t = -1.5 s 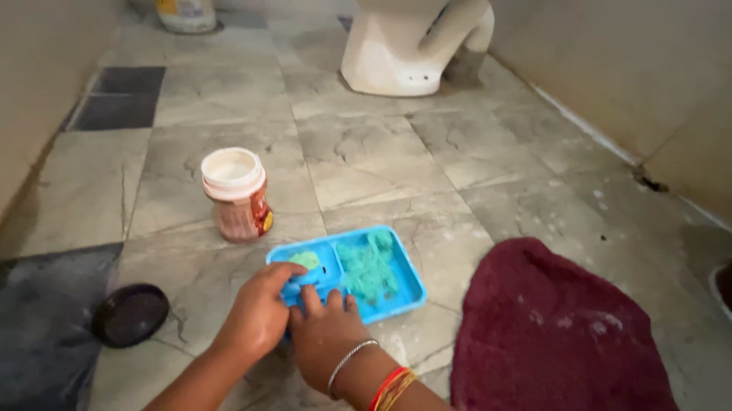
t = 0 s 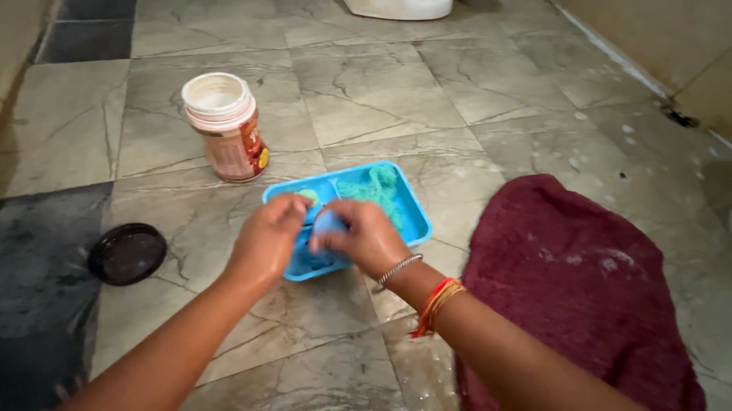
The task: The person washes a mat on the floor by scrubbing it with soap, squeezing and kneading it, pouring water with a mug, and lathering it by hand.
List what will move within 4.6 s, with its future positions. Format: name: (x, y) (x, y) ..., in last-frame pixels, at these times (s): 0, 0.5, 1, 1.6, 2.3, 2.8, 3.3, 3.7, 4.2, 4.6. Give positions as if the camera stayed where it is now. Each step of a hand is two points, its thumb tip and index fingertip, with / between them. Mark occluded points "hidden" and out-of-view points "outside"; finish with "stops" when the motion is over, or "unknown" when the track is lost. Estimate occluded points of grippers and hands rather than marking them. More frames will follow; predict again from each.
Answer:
maroon mat: (572, 308) (572, 308) (572, 308) (572, 308) (572, 308) (527, 294) (536, 307) (541, 320) (568, 318) (568, 318)
blue plastic soap tray: (347, 217) (351, 196) stops
blue soap bar: (328, 228) hidden hidden (585, 288) hidden hidden hidden hidden (557, 295) (589, 308)
left hand: (301, 206)/(311, 210) (456, 151)/(501, 158) (620, 202)/(633, 214) (529, 232)/(545, 230) (515, 283)/(500, 262) (448, 304)/(428, 323) (500, 334)/(475, 297) (502, 327)/(478, 287) (522, 250)/(547, 240) (564, 278)/(552, 244)
right hand: (319, 240)/(320, 237) (479, 155)/(475, 136) (645, 190)/(601, 207) (629, 242)/(609, 261) (531, 262)/(518, 255) (559, 265)/(593, 236) (546, 255)/(580, 236) (585, 273)/(616, 254) (582, 256)/(551, 264) (582, 270)/(588, 277)

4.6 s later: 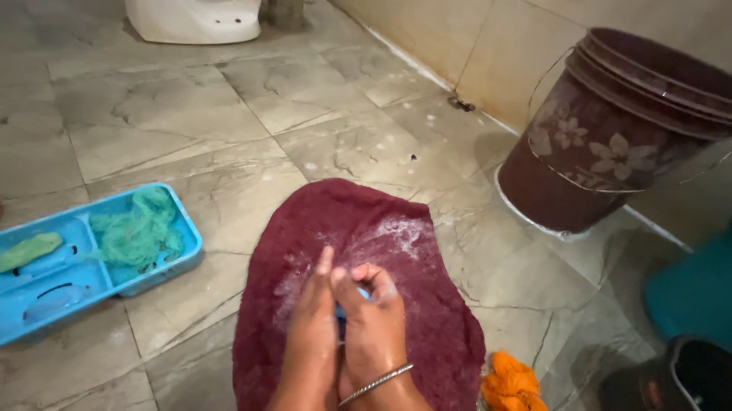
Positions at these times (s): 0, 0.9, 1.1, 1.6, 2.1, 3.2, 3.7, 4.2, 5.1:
maroon mat: (357, 314) (357, 314) (357, 314) (357, 314) (357, 314) (329, 300) (321, 297) (321, 286) (340, 301)
blue soap bar: (350, 303) hidden hidden hidden hidden (40, 295) stops
left hand: (340, 275)/(332, 242) (292, 238)/(332, 221) (308, 241)/(342, 235) (249, 280)/(268, 250) outside (326, 241)/(302, 219) (317, 286)/(286, 256) (339, 359)/(325, 307) (351, 340)/(353, 291)
right hand: (337, 267)/(351, 270) (294, 276)/(307, 238) (328, 253)/(318, 260) (294, 202)/(272, 214) outside (345, 289)/(360, 251) (313, 370)/(327, 313) (353, 243)/(376, 213) (383, 283)/(423, 255)

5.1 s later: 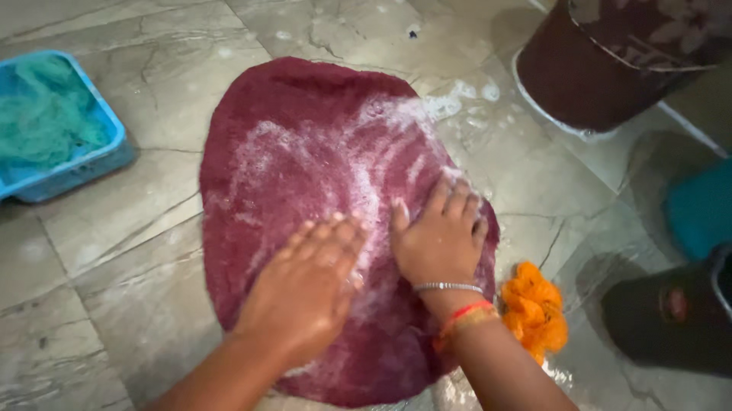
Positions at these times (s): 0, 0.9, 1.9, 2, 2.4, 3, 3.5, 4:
maroon mat: (345, 228) (404, 274) (449, 267) (466, 256) (454, 294) (459, 292) (465, 321) (494, 329)
left hand: (357, 277)/(360, 216) (331, 201)/(312, 205) (392, 205)/(389, 207) (411, 185)/(402, 200) (396, 220)/(414, 238) (396, 222)/(394, 268) (402, 259)/(399, 262) (406, 281)/(405, 273)
right hand: (397, 209)/(450, 177) (429, 227)/(451, 212) (414, 217)/(402, 219) (432, 203)/(413, 212) (443, 223)/(450, 210) (433, 246)/(417, 240) (438, 273)/(432, 256) (441, 236)/(434, 217)

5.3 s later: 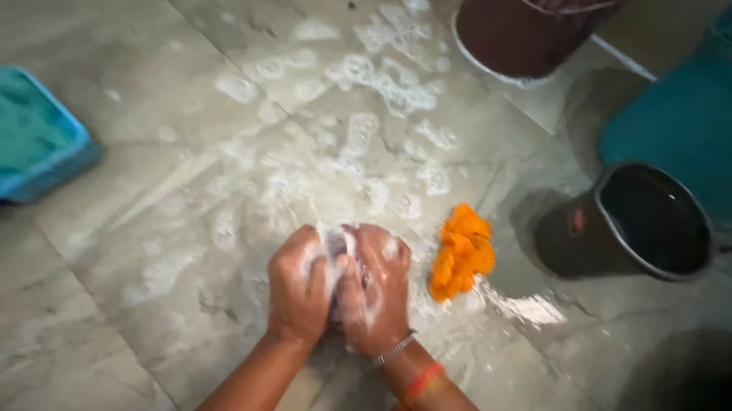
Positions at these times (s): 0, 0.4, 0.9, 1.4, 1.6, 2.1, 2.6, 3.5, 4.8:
maroon mat: (337, 274) (322, 297) (318, 293) (317, 298) (313, 288) hidden hidden hidden hidden
blue plastic soap tray: (34, 135) (34, 135) (34, 135) (34, 135) (34, 135) (34, 135) (34, 135) outside hidden
left hand: (335, 251)/(327, 249) (317, 273)/(320, 259) (314, 270)/(321, 267) (306, 264)/(306, 239) (296, 246)/(295, 240) outside/(36, 120) outside outside unknown
right hand: (350, 247)/(349, 233) (327, 276)/(328, 257) (326, 268)/(333, 253) (323, 255)/(330, 257) (307, 245)/(326, 231) (25, 120)/(70, 109) (59, 186)/(120, 226) outside unknown

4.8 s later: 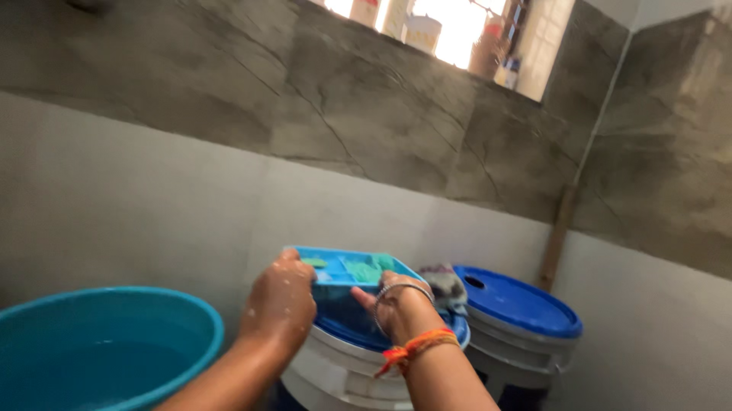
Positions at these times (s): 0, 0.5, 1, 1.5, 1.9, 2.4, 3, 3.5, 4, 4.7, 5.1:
blue plastic soap tray: (352, 272) (344, 290) (284, 305) hidden hidden hidden hidden hidden hidden hidden hidden
left hand: (297, 283)/(311, 284) (285, 288)/(300, 271) outside unknown
right hand: (386, 273)/(386, 279) (348, 284)/(345, 289) outside unknown

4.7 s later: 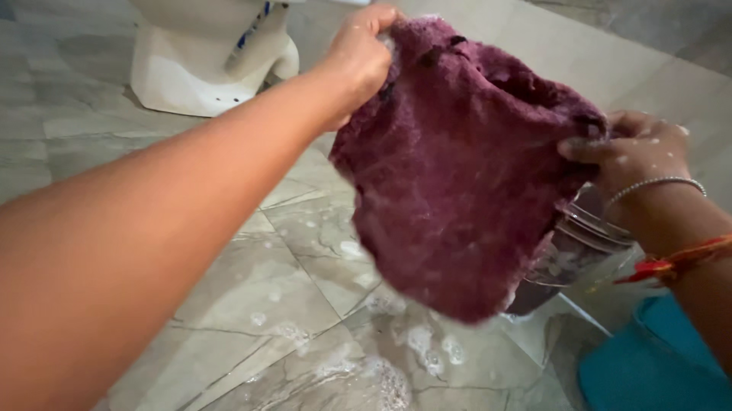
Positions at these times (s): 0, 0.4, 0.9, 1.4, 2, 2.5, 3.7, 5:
maroon mat: (457, 166) (376, 368) (358, 377) (346, 376) (346, 376) (350, 360) (326, 377) (328, 388)
orange mesh scrubber: outside outside outside outside outside outside outside (363, 405)
left hand: (376, 61)/(389, 32) outside outside outside (377, 372)/(393, 378) outside outside/(278, 396) outside/(275, 395)
right hand: (571, 142)/(581, 144) outside outside (590, 407)/outside (471, 334)/(450, 344) outside outside outside/(381, 406)

